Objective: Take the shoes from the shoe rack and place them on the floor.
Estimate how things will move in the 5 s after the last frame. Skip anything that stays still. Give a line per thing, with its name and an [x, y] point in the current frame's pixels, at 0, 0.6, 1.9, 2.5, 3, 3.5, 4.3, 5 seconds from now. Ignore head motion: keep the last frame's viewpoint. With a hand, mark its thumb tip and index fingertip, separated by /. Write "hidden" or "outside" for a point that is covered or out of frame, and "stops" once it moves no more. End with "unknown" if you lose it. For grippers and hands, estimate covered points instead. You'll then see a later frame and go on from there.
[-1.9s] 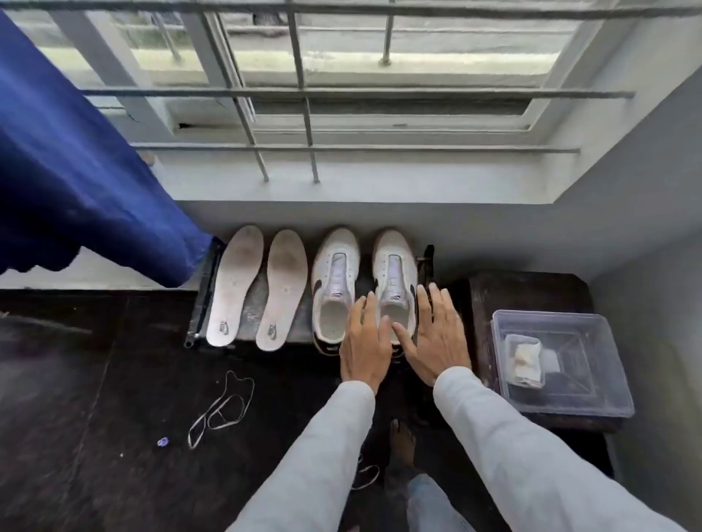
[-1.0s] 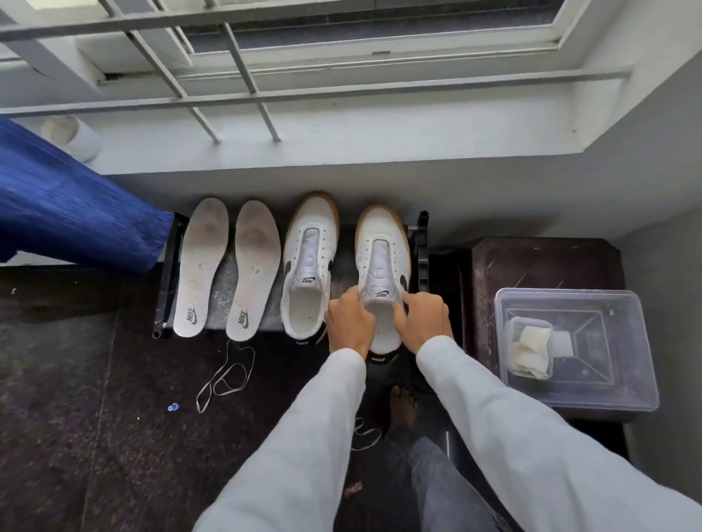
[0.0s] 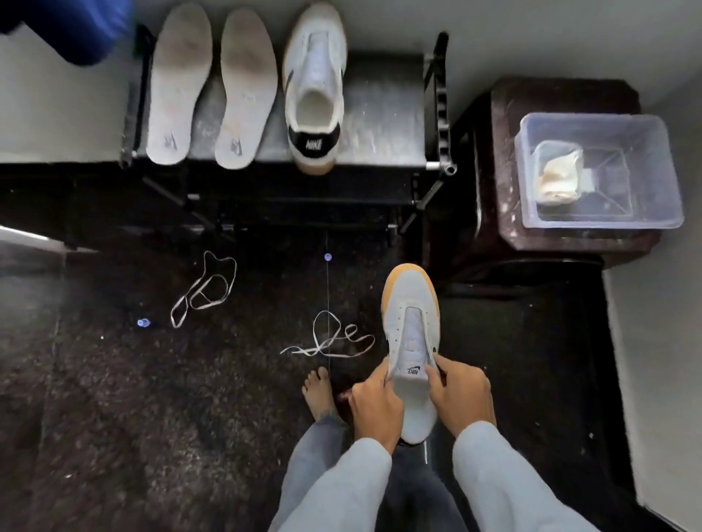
white Nike sneaker: [315, 86] [315, 86] [315, 86] [315, 86] [319, 87] [334, 123] [400, 388] [381, 349]
left hand: [393, 375]/[395, 353] [402, 372]/[409, 364] [358, 321]/[357, 298] [274, 87]/[270, 68] [301, 73]/[291, 88] [301, 121]/[301, 153] [391, 411]/[392, 397] unknown
right hand: [428, 364]/[428, 364] [422, 361]/[425, 365] [395, 318]/[402, 304] [333, 79]/[349, 74] [323, 83]/[331, 89] [344, 120]/[348, 120] [421, 411]/[423, 397] [398, 363]/[399, 364]

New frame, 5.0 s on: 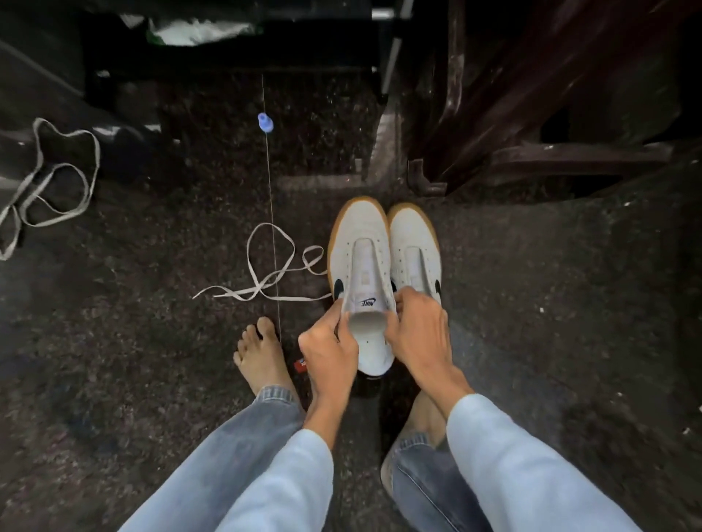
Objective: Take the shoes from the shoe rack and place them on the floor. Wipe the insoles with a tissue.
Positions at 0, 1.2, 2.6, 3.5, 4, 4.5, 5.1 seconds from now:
white Nike sneaker: [416, 267] [416, 267] [455, 291] [453, 307] stops
white Nike sneaker: [363, 285] [360, 278] [401, 279] [397, 273] stops
right hand: [395, 310]/[397, 311] [396, 301]/[394, 291] [467, 318]/[473, 314] [430, 314]/[459, 261] unknown

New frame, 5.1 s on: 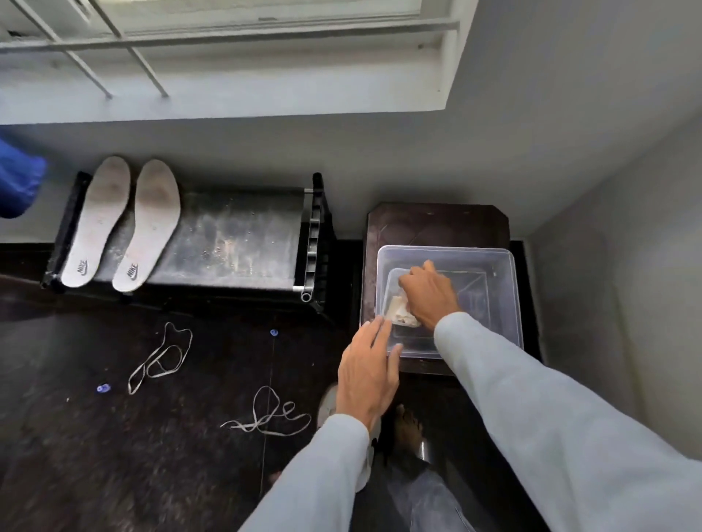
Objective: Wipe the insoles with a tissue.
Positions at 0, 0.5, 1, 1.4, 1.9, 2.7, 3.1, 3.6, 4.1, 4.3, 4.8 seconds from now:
white tissue: [400, 310] [402, 313] [388, 291] [256, 386] [11, 462] [140, 227] [135, 232] [168, 168] [163, 187] [113, 174] [189, 157]
white Nike insole: [149, 225] [149, 225] [149, 225] [149, 225] [149, 225] [149, 225] [149, 221] [132, 214] [124, 210] [118, 209] [115, 206]
left hand: [398, 345]/[388, 321] [396, 346]/[398, 317] [380, 308]/[363, 291] [233, 391]/[234, 385] outside [107, 277]/[108, 280] [112, 273]/[111, 272] [87, 261]/[90, 254] [75, 254]/[79, 247] [74, 249]/[75, 243] [64, 246]/[66, 236]
right hand: [413, 288]/[408, 286] [406, 295]/[408, 295] [388, 295]/[401, 296] [251, 389]/[255, 379] outside [137, 226]/[130, 220] [127, 226]/[130, 221] [165, 166]/[167, 160] [152, 179]/[164, 179] [119, 178]/[110, 163] [186, 155]/[189, 147]

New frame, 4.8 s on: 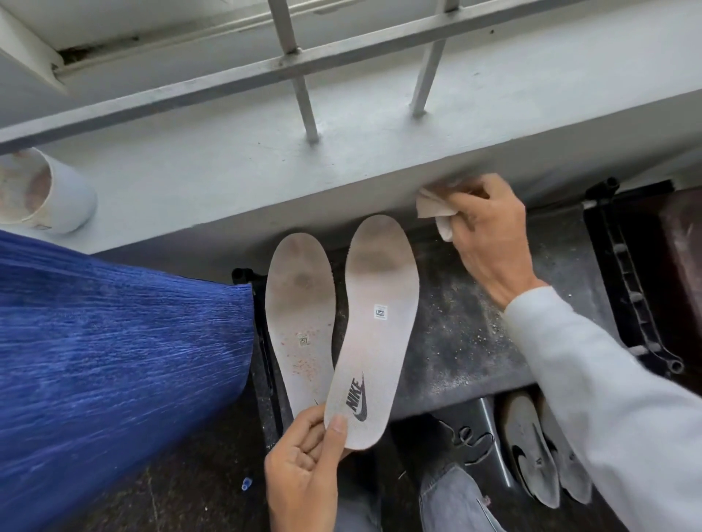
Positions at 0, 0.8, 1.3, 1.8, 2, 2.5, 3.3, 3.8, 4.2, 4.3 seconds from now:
white tissue: [435, 208] [366, 286] [337, 410] [404, 231] [354, 328] [351, 386] [399, 269] [427, 287] [406, 300] [388, 310]
white Nike insole: [376, 327] [369, 330] [370, 316] [372, 319] [372, 325] [376, 312] [379, 322] [383, 324] [362, 325] [362, 325]
left hand: [343, 423]/[345, 408] [344, 435]/[348, 413] [333, 416]/[337, 397] [339, 420]/[340, 394] [344, 425]/[344, 398] [346, 424]/[347, 401] [350, 425]/[345, 396] [392, 428]/[387, 407] [338, 446]/[338, 442] [311, 450]/[310, 447]
right hand: [448, 208]/[438, 193] [390, 281]/[358, 270] [366, 380]/[327, 373] [428, 231]/[404, 211] [384, 321]/[358, 316] [377, 357]/[345, 353] [421, 265]/[396, 256] [445, 288]/[422, 272] [420, 307]/[404, 286] [402, 316]/[386, 297]

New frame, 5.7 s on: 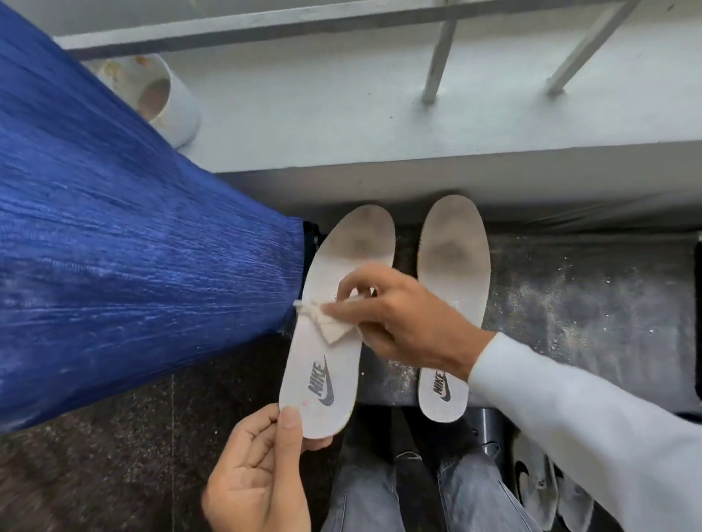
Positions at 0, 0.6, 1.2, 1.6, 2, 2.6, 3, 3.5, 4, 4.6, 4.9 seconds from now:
white tissue: [327, 318] [303, 389] [320, 293] [372, 214] [373, 224] [373, 217] [380, 224] [293, 356] [289, 394] [322, 288] [339, 268]
white Nike insole: [337, 320] [329, 308] [322, 326] [312, 317] [313, 321] [315, 328] [313, 328] [316, 314] [326, 311] [329, 333] [331, 329]
left hand: [291, 407]/[292, 406] [282, 410]/[281, 405] [277, 411]/[273, 410] [289, 396]/[281, 399] [263, 422]/[276, 431] [265, 438]/[274, 433] [263, 428]/[259, 427] [274, 417]/[275, 416] [290, 393]/[283, 402] [286, 421]/[287, 419] [289, 422]/[288, 420]
right hand: [357, 314]/[329, 309] [340, 380]/[304, 366] [349, 294]/[321, 281] [384, 215]/[378, 196] [394, 225]/[387, 217] [396, 220]/[390, 208] [398, 231]/[395, 223] [327, 367]/[292, 348] [330, 386]/[285, 368] [353, 279]/[328, 268] [368, 294]/[349, 277]

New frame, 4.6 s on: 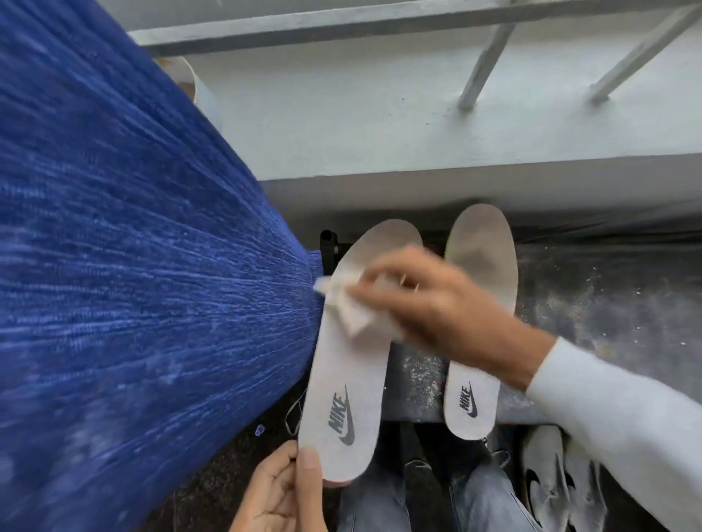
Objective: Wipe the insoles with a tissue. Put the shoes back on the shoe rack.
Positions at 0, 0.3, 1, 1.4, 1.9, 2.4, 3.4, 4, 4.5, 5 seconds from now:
white tissue: [351, 304] [363, 279] [370, 448] [491, 318] [531, 336] [490, 328] [541, 455] outside outside outside
white Nike insole: [355, 349] [356, 345] [370, 331] [373, 326] [385, 319] stops
left hand: [315, 446]/[319, 446] [319, 448]/[320, 447] [339, 451]/[340, 450] [363, 449]/[373, 444] [405, 403]/[393, 392] [410, 345]/[380, 313] [523, 477]/[505, 428] outside outside outside
right hand: [384, 294]/[357, 282] [393, 307]/[373, 290] [392, 429]/[351, 419] [512, 320]/[493, 310] [544, 333]/[531, 322] [514, 333]/[493, 321] [533, 468]/[536, 449] outside outside outside

